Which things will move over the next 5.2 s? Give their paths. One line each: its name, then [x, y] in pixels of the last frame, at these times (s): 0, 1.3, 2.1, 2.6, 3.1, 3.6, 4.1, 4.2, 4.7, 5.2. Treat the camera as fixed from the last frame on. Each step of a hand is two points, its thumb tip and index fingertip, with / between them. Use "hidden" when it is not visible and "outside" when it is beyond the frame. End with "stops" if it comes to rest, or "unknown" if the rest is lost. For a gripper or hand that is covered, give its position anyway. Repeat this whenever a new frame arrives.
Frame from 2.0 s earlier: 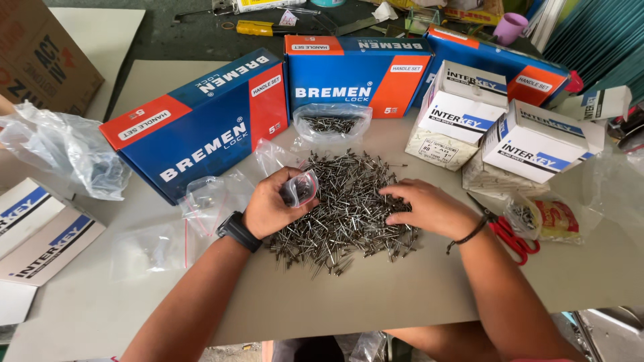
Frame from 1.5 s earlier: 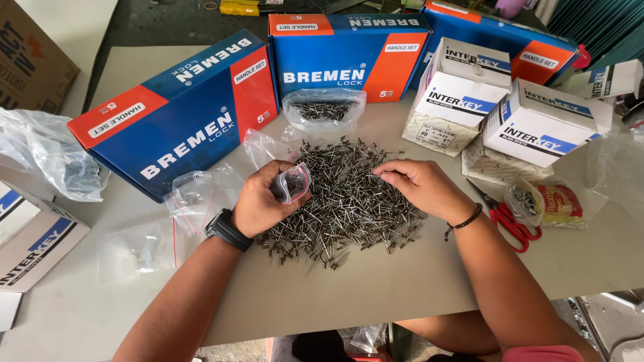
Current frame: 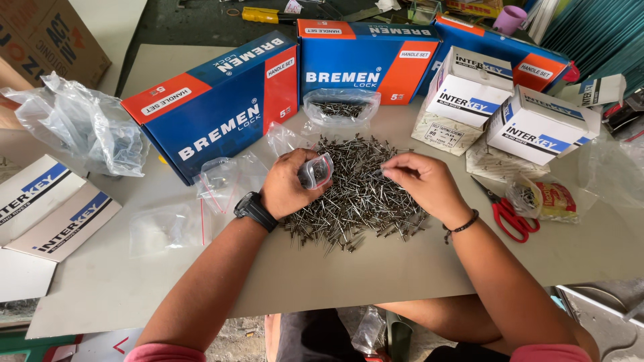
right hand: [388, 172]/[385, 168] [380, 162]/[378, 155] [362, 169]/[360, 152] [375, 169]/[371, 162] [327, 159]/[323, 152] [351, 198]/[350, 183] [366, 193]/[360, 178] [363, 190]/[358, 184] [367, 162]/[365, 155] [351, 180]/[351, 163]

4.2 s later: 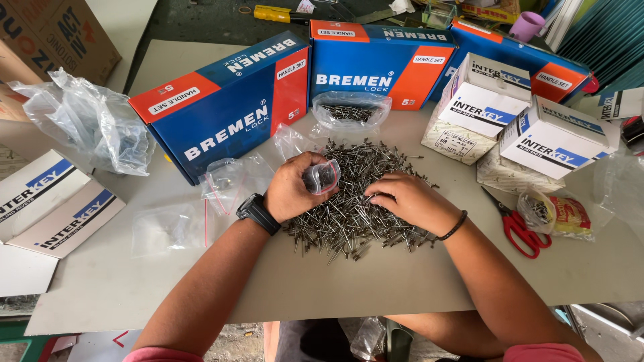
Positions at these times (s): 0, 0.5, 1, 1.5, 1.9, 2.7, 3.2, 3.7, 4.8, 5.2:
right hand: [372, 198]/[367, 191] [378, 170]/[375, 163] [361, 188]/[361, 170] [371, 192]/[367, 187] [361, 157]/[359, 148] [352, 208]/[352, 195] [366, 175]/[360, 172] [349, 200]/[348, 183] [337, 170]/[328, 159] [341, 208]/[339, 189]

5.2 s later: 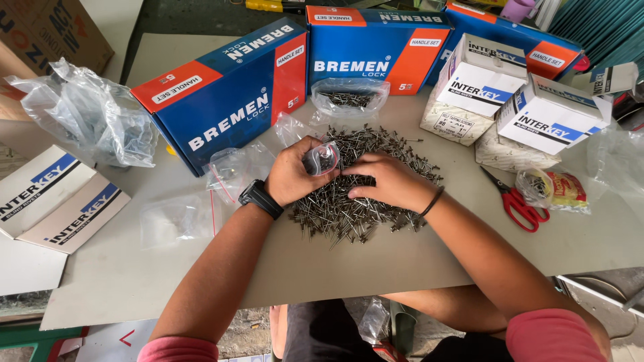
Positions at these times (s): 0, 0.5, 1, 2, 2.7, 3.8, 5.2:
right hand: [346, 190]/[343, 173] [365, 160]/[360, 157] [334, 153]/[329, 139] [360, 138]/[359, 130] [325, 253]/[318, 221] [369, 159]/[364, 154] [358, 133]/[352, 124]

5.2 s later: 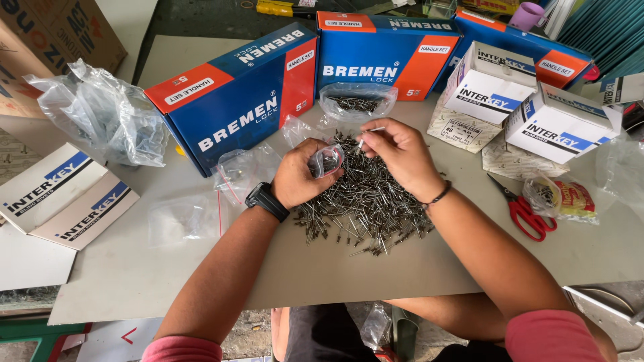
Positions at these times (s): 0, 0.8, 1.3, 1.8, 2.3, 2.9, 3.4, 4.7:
small clear zip bag of rivets: [327, 161] [327, 160] [328, 162] [327, 162] [327, 163] [327, 163] [326, 160] [316, 152]
left hand: [343, 174]/[333, 157] [341, 175]/[331, 157] [342, 175]/[334, 157] [343, 176]/[333, 157] [343, 176]/[333, 158] [341, 176]/[332, 157] [341, 173]/[331, 154] [333, 163]/[324, 149]
right hand: [366, 138]/[360, 129] [415, 201]/[413, 185] [388, 151]/[382, 147] [408, 196]/[409, 172] [385, 172]/[383, 168] [344, 141]/[337, 136] [368, 141]/[361, 128] [349, 141]/[340, 127]

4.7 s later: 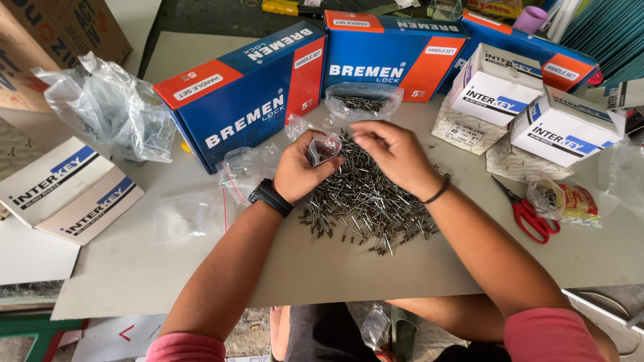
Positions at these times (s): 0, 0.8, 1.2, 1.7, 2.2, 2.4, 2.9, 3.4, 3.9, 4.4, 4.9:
small clear zip bag of rivets: [324, 150] [323, 148] [323, 149] [323, 147] [329, 150] [334, 153] [342, 158] [341, 160] [348, 166] stops
left hand: [342, 161]/[332, 147] [337, 163]/[328, 147] [340, 163]/[331, 147] [339, 161]/[330, 148] [341, 162]/[335, 150] [348, 167]/[341, 153] [358, 170]/[353, 153] [360, 172]/[351, 155] [364, 180]/[358, 162] [371, 188]/[369, 165] [369, 185]/[365, 162]
right hand: [359, 139]/[350, 125] [388, 169]/[385, 170] [359, 127]/[354, 123] [392, 143]/[381, 131] [407, 204]/[401, 189] [402, 191]/[399, 187] [389, 156]/[385, 154] [393, 129]/[383, 122] [387, 188]/[384, 182] [409, 153]/[405, 149] [393, 141]/[382, 132]

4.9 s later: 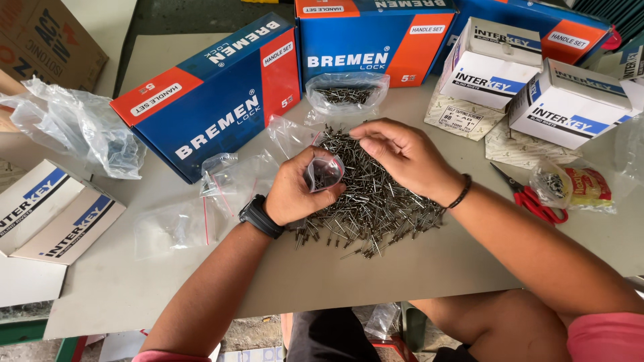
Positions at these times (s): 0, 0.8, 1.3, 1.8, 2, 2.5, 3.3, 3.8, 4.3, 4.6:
small clear zip bag of rivets: [324, 173] [326, 176] [325, 175] [320, 169] [320, 169] [324, 171] [313, 164] [321, 173] [325, 177] [320, 171]
left hand: [344, 190]/[338, 165] [347, 191]/[338, 167] [345, 193]/[336, 168] [340, 184]/[333, 164] [338, 182]/[332, 163] [343, 186]/[337, 166] [333, 176]/[327, 160] [336, 186]/[327, 160] [344, 190]/[332, 163] [337, 185]/[328, 161]
right hand: [362, 142]/[350, 133] [380, 149]/[374, 142] [362, 171]/[355, 151] [378, 173]/[375, 164] [385, 164]/[378, 160] [387, 141]/[377, 140] [368, 197]/[364, 182] [371, 189]/[370, 184] [354, 161]/[351, 159] [348, 148]/[336, 142]

